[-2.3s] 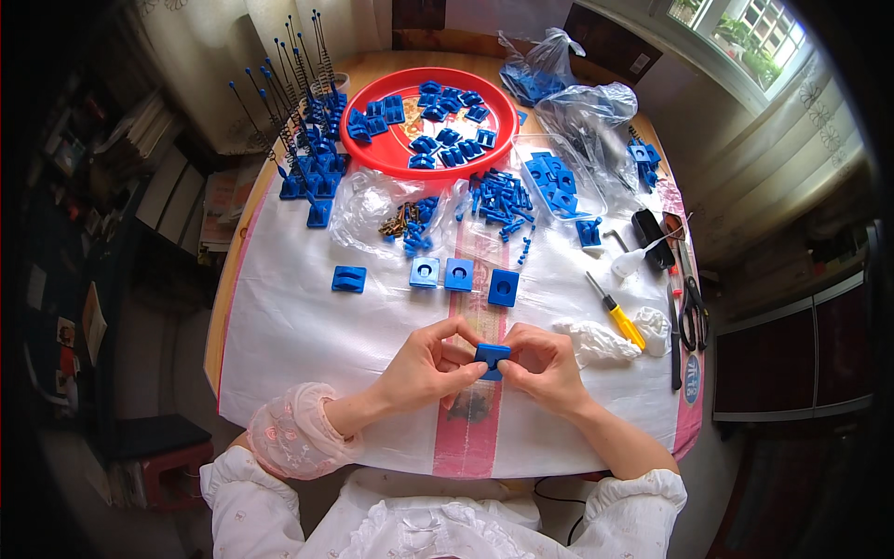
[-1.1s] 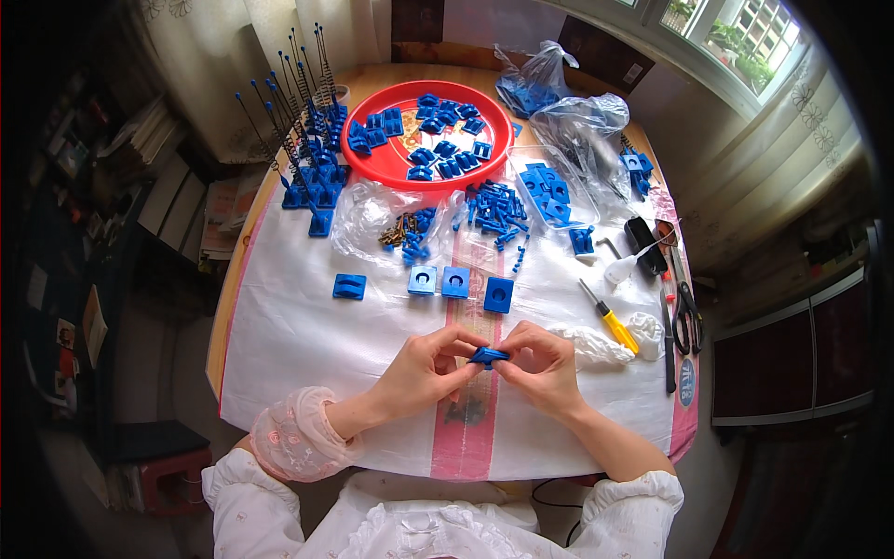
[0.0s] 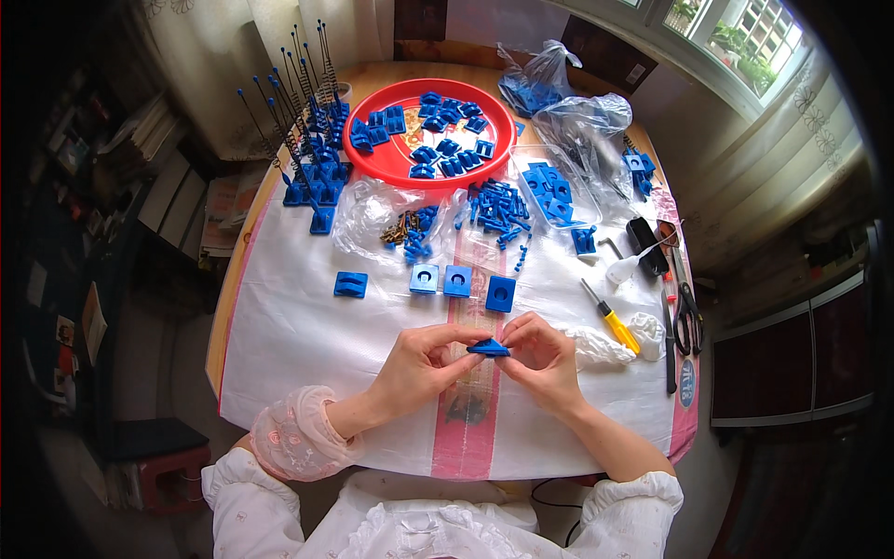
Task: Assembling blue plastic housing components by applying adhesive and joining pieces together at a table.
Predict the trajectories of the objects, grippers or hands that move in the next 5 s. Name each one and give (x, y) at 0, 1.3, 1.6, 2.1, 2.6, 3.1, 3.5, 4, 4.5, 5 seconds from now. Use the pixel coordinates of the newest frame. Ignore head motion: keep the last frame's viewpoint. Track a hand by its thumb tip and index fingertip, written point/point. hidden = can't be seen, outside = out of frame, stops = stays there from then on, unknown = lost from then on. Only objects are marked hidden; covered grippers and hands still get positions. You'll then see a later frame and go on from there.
blue square housing assembly: (489, 348) (484, 351) (486, 358) (485, 364) (478, 350) (463, 309) (373, 274) (399, 280) (396, 282) (391, 278)
left hand: (476, 359)/(488, 336) (476, 351)/(477, 347) (479, 356)/(477, 354) (475, 356)/(478, 360) (464, 335)/(465, 346) (452, 321)/(453, 307) (365, 284)/(364, 264) (376, 277)/(374, 269) (388, 300)/(379, 272) (400, 302)/(371, 283)
right hand: (500, 359)/(506, 346) (487, 379)/(498, 328) (488, 383)/(496, 337) (488, 389)/(495, 340) (487, 386)/(501, 329) (491, 372)/(506, 319) (497, 367)/(505, 321) (499, 366)/(503, 327) (499, 367)/(502, 329) (500, 367)/(499, 338)

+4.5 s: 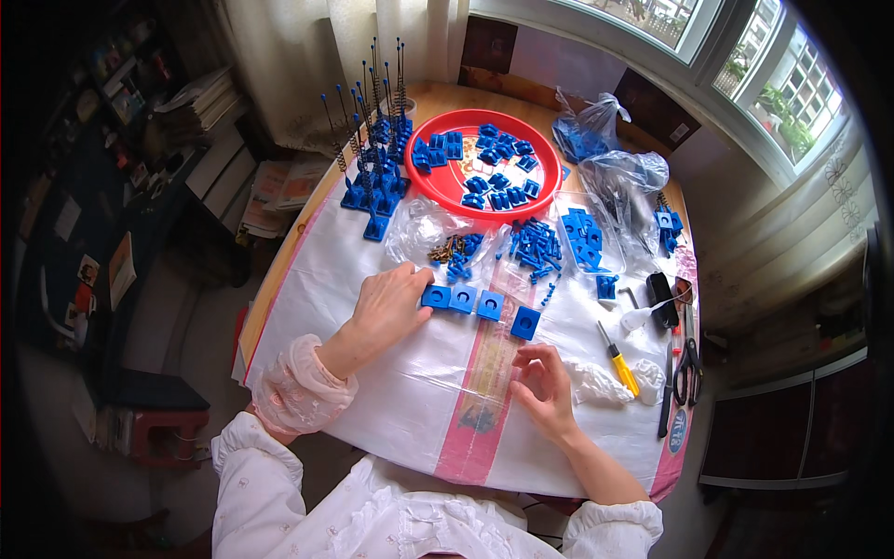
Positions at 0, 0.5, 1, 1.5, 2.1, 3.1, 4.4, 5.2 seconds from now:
blue housing piece with curved ridges: hidden hidden (394, 290) (418, 311) (491, 370) (472, 347) stops
left hand: (426, 311)/(422, 285) (436, 315)/(413, 292) (397, 293)/(386, 274) (413, 326)/(413, 307) (489, 374)/(498, 360) (473, 349)/(479, 342) (518, 330)/(513, 336) (513, 330)/(508, 333)
right hand: (513, 386)/(522, 354) (514, 387)/(518, 362) (514, 387)/(518, 363) (524, 381)/(526, 365) (606, 358)/(611, 356) (601, 242)/(597, 244) (632, 340)/(655, 320) (637, 323)/(644, 325)

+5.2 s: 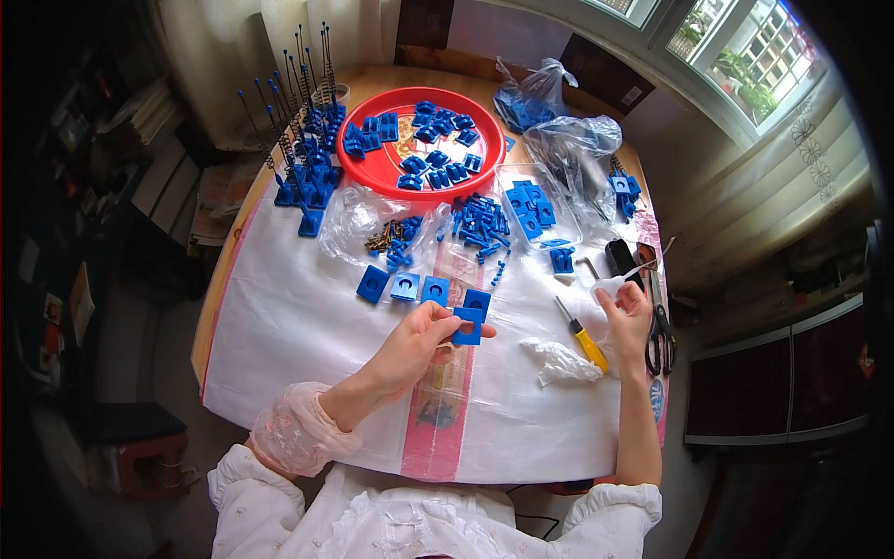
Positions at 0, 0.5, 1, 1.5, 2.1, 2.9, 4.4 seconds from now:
white glue bottle with thin nozzle: (610, 289) (584, 310) (588, 317) (593, 320) (593, 327) stops
left hand: (460, 316)/(456, 320) (463, 312)/(481, 311) (450, 305)/(480, 306) (454, 312)/(485, 315) (459, 315)/(488, 317) stops
right hand: (599, 294)/(606, 295) (582, 315)/(584, 308) (595, 316)/(587, 313) (599, 320)/(589, 318) (596, 330)/(591, 324) stops

